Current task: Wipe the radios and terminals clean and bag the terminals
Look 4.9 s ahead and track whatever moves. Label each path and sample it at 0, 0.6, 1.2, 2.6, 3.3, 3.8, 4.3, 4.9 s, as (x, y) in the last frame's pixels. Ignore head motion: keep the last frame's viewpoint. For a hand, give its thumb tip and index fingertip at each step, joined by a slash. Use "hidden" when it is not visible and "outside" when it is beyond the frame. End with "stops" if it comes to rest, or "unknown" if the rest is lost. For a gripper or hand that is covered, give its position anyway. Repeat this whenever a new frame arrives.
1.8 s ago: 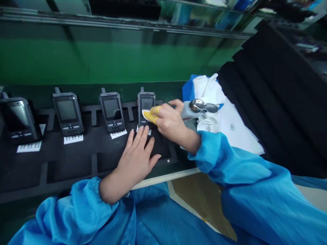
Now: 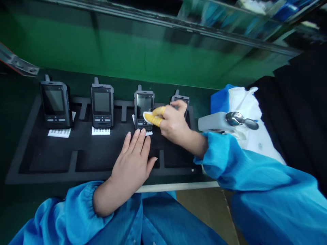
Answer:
small white wipe: (147, 116) (111, 102) (93, 93) (97, 126) (58, 118) (44, 93) (64, 119) (53, 131)
left hand: (153, 154)/(149, 136) (110, 146)/(110, 134) (112, 146)/(110, 132) (98, 149)/(99, 153) (70, 145)/(78, 142) (71, 145)/(78, 144) (69, 145)/(78, 145) (59, 150)/(65, 156)
right hand: (156, 117)/(146, 118) (120, 99)/(117, 104) (98, 100)/(104, 104) (101, 129)/(101, 130) (58, 115)/(68, 118) (51, 102)/(61, 107) (68, 124)/(70, 124) (55, 131)/(63, 131)

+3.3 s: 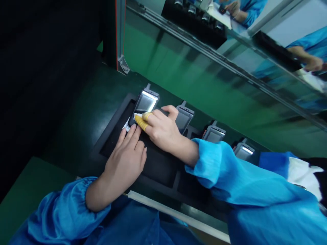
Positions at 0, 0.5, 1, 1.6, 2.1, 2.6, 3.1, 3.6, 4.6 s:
small white wipe: (137, 116) (139, 91) (141, 119) (127, 126) (137, 134) outside (293, 208) (203, 116) (150, 97)
left hand: (143, 147)/(143, 145) (143, 146)/(142, 146) (142, 146)/(142, 147) (140, 150)/(140, 156) (137, 149)/(131, 165) (140, 149)/(131, 165) (144, 148)/(135, 160) (145, 149)/(146, 134) (146, 149)/(141, 142)
right hand: (144, 116)/(140, 118) (145, 103)/(140, 106) (147, 127)/(141, 124) (134, 128)/(132, 128) (141, 138)/(139, 138) (315, 205)/(288, 198) (280, 206)/(262, 202) (208, 118)/(192, 113) (155, 98)/(147, 104)

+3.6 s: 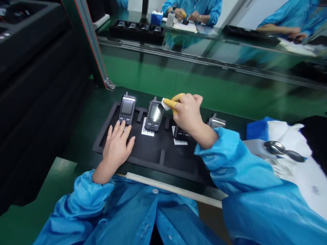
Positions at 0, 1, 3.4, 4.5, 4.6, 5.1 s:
small white wipe: (165, 104) (132, 101) (249, 165) stops
black handheld terminal: (216, 125) (216, 125) (216, 125) (213, 133) (221, 132) (324, 115)
white bag with recycling logo: (313, 187) hidden outside (188, 159) (189, 158) (198, 158)
left hand: (132, 137)/(132, 127) (134, 137)/(131, 134) unknown
right hand: (173, 106)/(163, 106) (133, 101)/(131, 107) outside (218, 105)/(214, 106) (231, 106)/(227, 107) outside

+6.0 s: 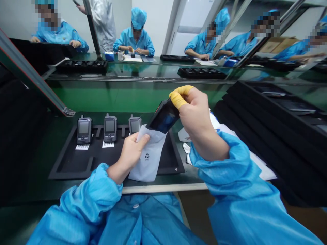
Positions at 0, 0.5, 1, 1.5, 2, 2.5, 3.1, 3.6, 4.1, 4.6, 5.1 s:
black handheld terminal: (135, 127) (135, 127) (135, 127) (135, 127) (135, 127) (135, 127) (137, 129) (147, 105) (142, 115) (148, 108) (150, 109)
white bag with recycling logo: (147, 154) (155, 146) (167, 139) (159, 140) (159, 143) stops
white bag with recycling logo: hidden hidden hidden (238, 155) (262, 132) (154, 154) (119, 159) (120, 156) (125, 156) (130, 156) (129, 154)
left hand: (152, 134)/(150, 138) (164, 125)/(159, 137) (158, 108)/(166, 110) (160, 114)/(158, 113) (164, 125)/(158, 122) (156, 132)/(154, 132) (122, 137)/(122, 141) (126, 142)/(123, 142) (129, 143)/(126, 144) (131, 141)/(129, 146) (131, 141)/(128, 141)
right hand: (170, 96)/(170, 98) (167, 119)/(166, 120) (271, 125)/(283, 117) (232, 147)/(234, 146) (275, 135)/(275, 138) (151, 144)/(148, 146) (128, 117)/(131, 117) (154, 80)/(154, 81) (147, 88)/(149, 91) (159, 81)/(157, 82) (160, 81)/(160, 84)

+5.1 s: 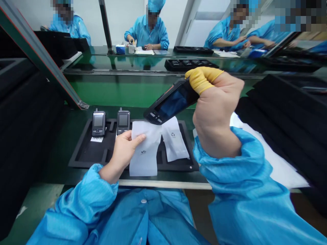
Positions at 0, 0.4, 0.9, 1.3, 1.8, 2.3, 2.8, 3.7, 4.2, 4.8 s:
black handheld terminal: (171, 102) (165, 112) (170, 110) (168, 112) (169, 104) (167, 116) (168, 114) hidden hidden hidden
white bag with recycling logo: (145, 148) (151, 151) (148, 154) (149, 154) (148, 152) (149, 154) (152, 151) (164, 141) (153, 132) (149, 137)
left hand: (148, 135)/(143, 135) (151, 134)/(149, 140) (153, 136)/(147, 133) (144, 130)/(145, 134) (151, 134)/(146, 134) (144, 129)/(146, 135) (155, 136)/(156, 133) (172, 123)/(172, 124) (144, 99)/(150, 106) (163, 112)/(158, 104)
right hand: (188, 71)/(187, 74) (169, 85)/(168, 90) (178, 84)/(178, 88) (179, 85)/(181, 89) (185, 81)/(187, 80) (174, 93)/(173, 95) (173, 89)/(173, 92) (172, 117)/(172, 103) (255, 126)/(259, 111) (259, 148)/(263, 149)

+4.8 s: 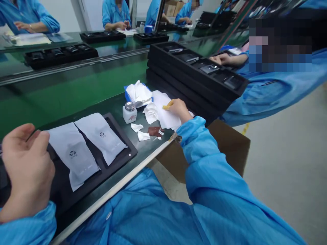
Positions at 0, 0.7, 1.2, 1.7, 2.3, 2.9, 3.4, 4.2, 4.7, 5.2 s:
black handheld terminal: (7, 168) (7, 168) hidden hidden outside outside outside hidden hidden hidden
white bag with recycling logo: (169, 112) (114, 145) (28, 197) (35, 199) (30, 194) (35, 192) (42, 181) (23, 169) (40, 174) (32, 178)
left hand: (47, 130)/(34, 123) (58, 148)/(79, 138) outside outside outside outside outside outside outside unknown

